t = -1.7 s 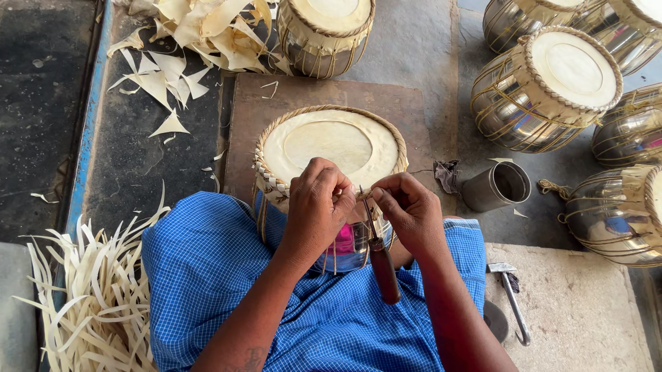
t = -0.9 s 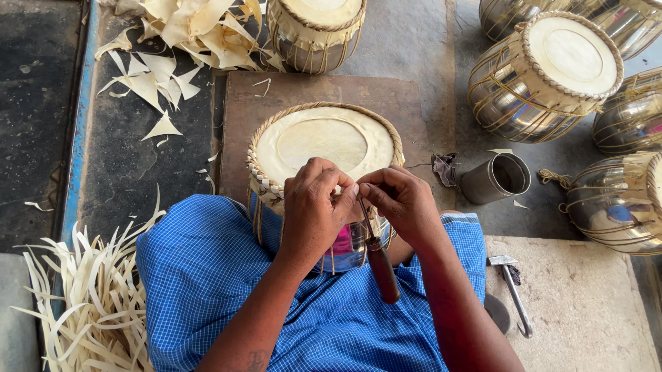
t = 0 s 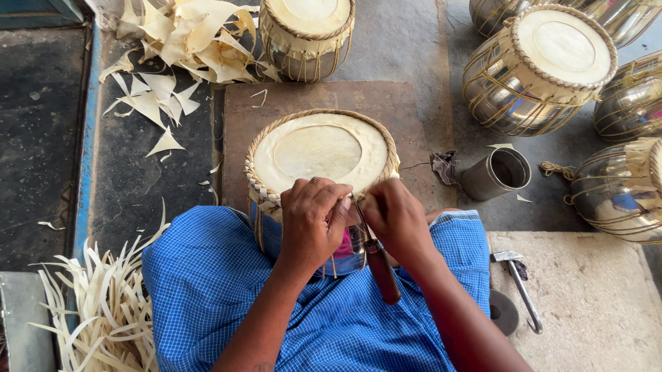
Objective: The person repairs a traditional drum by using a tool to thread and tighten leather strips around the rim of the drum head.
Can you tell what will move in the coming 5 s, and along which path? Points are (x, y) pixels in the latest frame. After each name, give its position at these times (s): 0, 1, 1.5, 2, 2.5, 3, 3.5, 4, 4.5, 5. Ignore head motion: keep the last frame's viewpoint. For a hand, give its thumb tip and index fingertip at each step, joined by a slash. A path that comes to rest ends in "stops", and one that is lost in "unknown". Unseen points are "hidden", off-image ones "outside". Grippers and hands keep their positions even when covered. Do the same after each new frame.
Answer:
metal drum with cream skin head and braided rim: (322, 174) (329, 169) (326, 158) (331, 164) (324, 168) (323, 147) (325, 152) (324, 155) (337, 159) (333, 163)
awl with dark wooden handle: (380, 267) (380, 267) (380, 267) (380, 267) (370, 306) (363, 336) (475, 217) (392, 174) (417, 198) (461, 189)
left hand: (348, 199)/(351, 189) (347, 198)/(348, 179) (347, 199)/(354, 190) (349, 199)/(353, 178) (340, 221)/(344, 209) (337, 189)/(339, 180) (348, 194)/(342, 180) (350, 197)/(342, 177) (359, 205)/(354, 171) (341, 238)/(338, 229)
right hand: (368, 200)/(376, 196) (389, 293)/(390, 270) (353, 215)/(365, 210) (359, 226)/(367, 224) (336, 285)/(347, 267) (372, 349)/(370, 343) (405, 183)/(406, 193) (368, 161)/(385, 176) (362, 189)/(378, 189) (451, 201)/(462, 176)

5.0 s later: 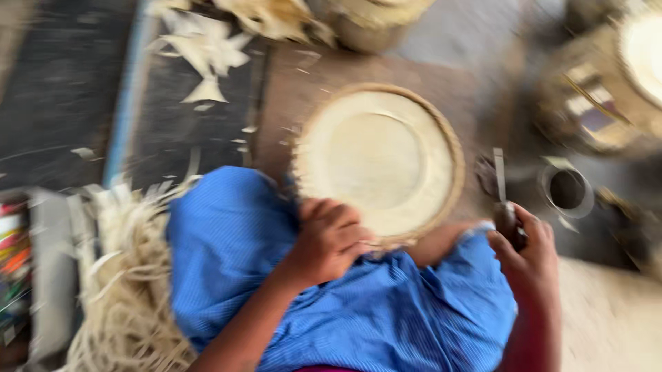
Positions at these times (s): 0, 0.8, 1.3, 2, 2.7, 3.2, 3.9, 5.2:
metal drum with cream skin head and braided rim: (376, 165) (350, 160) (362, 164) (362, 172) (355, 169) (355, 168) (357, 166) (355, 159)
awl with dark wooden handle: (507, 219) (559, 181) (519, 180) (421, 178) (378, 148) (378, 146) (348, 167) (336, 187)
left hand: (367, 249)/(367, 239) (360, 239)/(354, 230) (357, 215)/(353, 198) (356, 220)/(352, 207) (354, 221)/(351, 206) (354, 220)/(351, 205) (345, 212)/(344, 193) (339, 200)/(338, 190)
right hand: (492, 229)/(510, 204) (548, 185)/(572, 171) (497, 200)/(518, 192) (416, 188)/(435, 180) (366, 169)/(383, 162) (365, 169)/(382, 165) (369, 145)/(384, 146) (349, 169)/(351, 187)

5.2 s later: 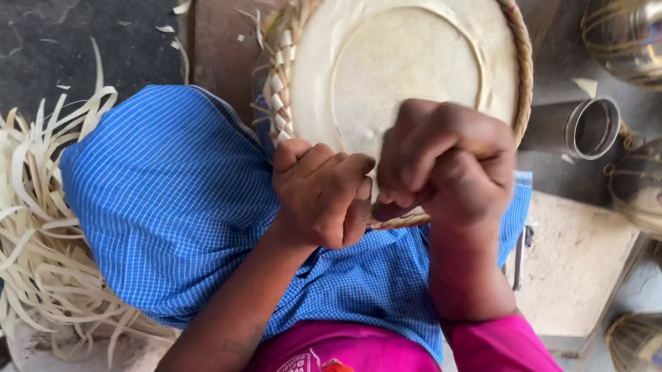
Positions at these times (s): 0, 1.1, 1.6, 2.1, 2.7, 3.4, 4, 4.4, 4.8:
metal drum with cream skin head and braided rim: (401, 93) (386, 84) (396, 81) (423, 106) stops
awl with dark wooden handle: (398, 205) (378, 208) (412, 193) (438, 172) (447, 186) (487, 210) stops
long cream leather strip: hidden hidden hidden hidden outside outside (497, 294) (481, 238) (519, 266)
left hand: (368, 172)/(369, 155) outside outside outside (18, 180)/(8, 183) (359, 356)/(366, 320) (419, 348)/(421, 321) (392, 325)/(392, 296) (414, 313)/(408, 294)
right hand: (415, 146)/(411, 181) (443, 172)/(409, 163) (503, 136)/(463, 146) (480, 168)/(486, 92) (450, 218)/(438, 137) outside (651, 214)/(647, 211) (570, 123)/(566, 115) (598, 150)/(604, 143)

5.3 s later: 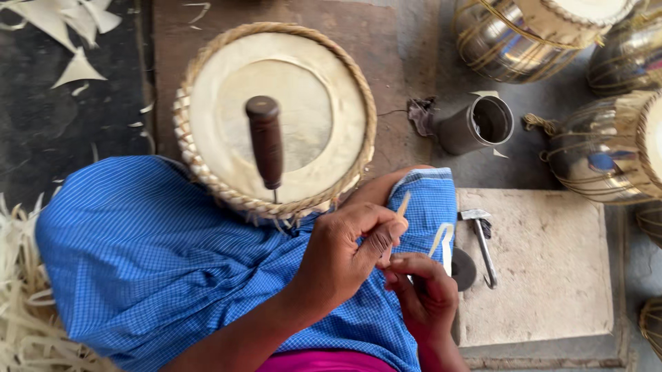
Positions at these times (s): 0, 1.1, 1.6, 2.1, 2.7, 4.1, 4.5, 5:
metal drum with cream skin head and braided rim: (276, 122) (276, 122) (276, 122) (276, 122) (276, 122) (276, 122) (271, 105) (262, 112)
awl with dark wooden handle: (267, 148) (267, 148) (267, 148) (267, 148) (267, 148) (291, 153) (287, 143) (313, 224)
long cream leather strip: (443, 236) (274, 261) (303, 252) (184, 286) (138, 367) (160, 351) (121, 352) (163, 292)
left hand: (402, 229)/(396, 224) (162, 341)/(140, 295) (290, 275)/(290, 271) (89, 267)/(92, 256) (274, 235)/(273, 233) (293, 221)/(286, 218) (281, 215)/(298, 194) (299, 219)/(298, 198)
right hand: (392, 272)/(397, 263) (406, 231)/(404, 241) (365, 238)/(363, 243) (304, 257)/(305, 243) (312, 208)/(315, 209) (277, 98)/(280, 97) (285, 106)/(278, 91) (414, 121)/(427, 82)

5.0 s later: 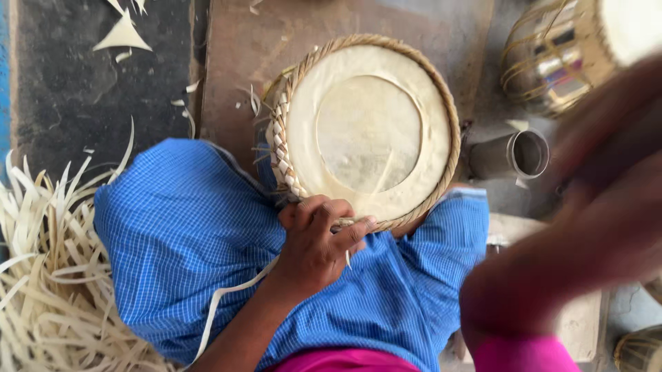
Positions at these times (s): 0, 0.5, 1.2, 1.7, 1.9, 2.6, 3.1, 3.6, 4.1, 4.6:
metal drum with cream skin head and braided rim: (364, 132) (381, 135) stops
awl with dark wooden handle: (375, 246) (367, 300) (367, 300) (367, 300) (367, 300) (367, 300) (367, 300) (367, 300) (367, 300) (358, 296)
long cream leather strip: (222, 292) (218, 326) (483, 250) (377, 283) (376, 283) (457, 220) (446, 264) (473, 300) (424, 109) (463, 94)
left hand: (363, 240)/(374, 223) (313, 254)/(302, 250) (353, 250)/(359, 252) (357, 271)/(350, 262) (360, 268)/(355, 264) (354, 257)/(359, 253) (351, 252)/(354, 249) (363, 230)/(363, 234) (364, 233)/(365, 234) (342, 234)/(354, 228)
right hand: (596, 223)/(596, 175) (374, 248)/(381, 227) outside/(648, 277) (398, 243)/(401, 216) (380, 233)/(376, 218) (423, 227)/(422, 225) (381, 223)/(385, 208) (422, 211)/(417, 208) (523, 75)/(599, 26) (351, 303)/(345, 282)

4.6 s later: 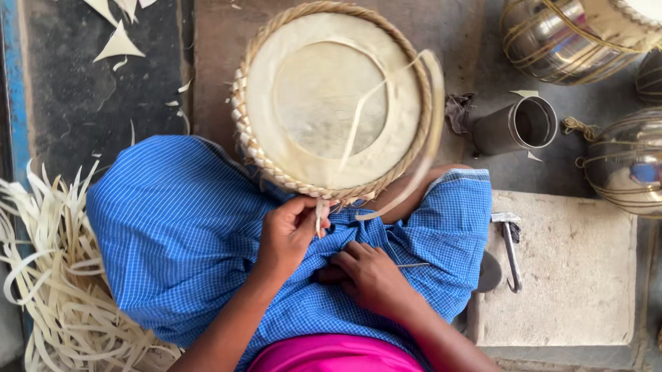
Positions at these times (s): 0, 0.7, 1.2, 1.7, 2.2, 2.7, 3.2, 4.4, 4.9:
metal drum with cream skin head and braided rim: (333, 103) (333, 103) (333, 110) (329, 114) (320, 103) (325, 101) (352, 105) (340, 113) (340, 113)
awl with dark wooden handle: (343, 273) (569, 137) (511, 124) (387, 94) (273, 62) (271, 97) (379, 142) (362, 141) (362, 141)
long cream leather strip: (419, 60) (430, 77) stops
long cream leather strip: hidden hidden hidden hidden hidden hidden hidden (286, 234) (431, 217)
left hand: (320, 211)/(331, 204) (297, 192)/(295, 176) (344, 182)/(331, 165) (334, 178)/(328, 175) (310, 158)/(310, 132) (306, 160)/(313, 143) (315, 180)/(310, 159) (296, 311)/(291, 294) (366, 303)/(359, 294)
right hand: (339, 282)/(331, 261) (558, 139)/(588, 129) (470, 138)/(491, 129) (350, 112)/(363, 104) (309, 68)/(324, 74) (284, 89)/(290, 101) (395, 100)/(385, 117) (305, 279)/(291, 259) (432, 232)/(438, 200)

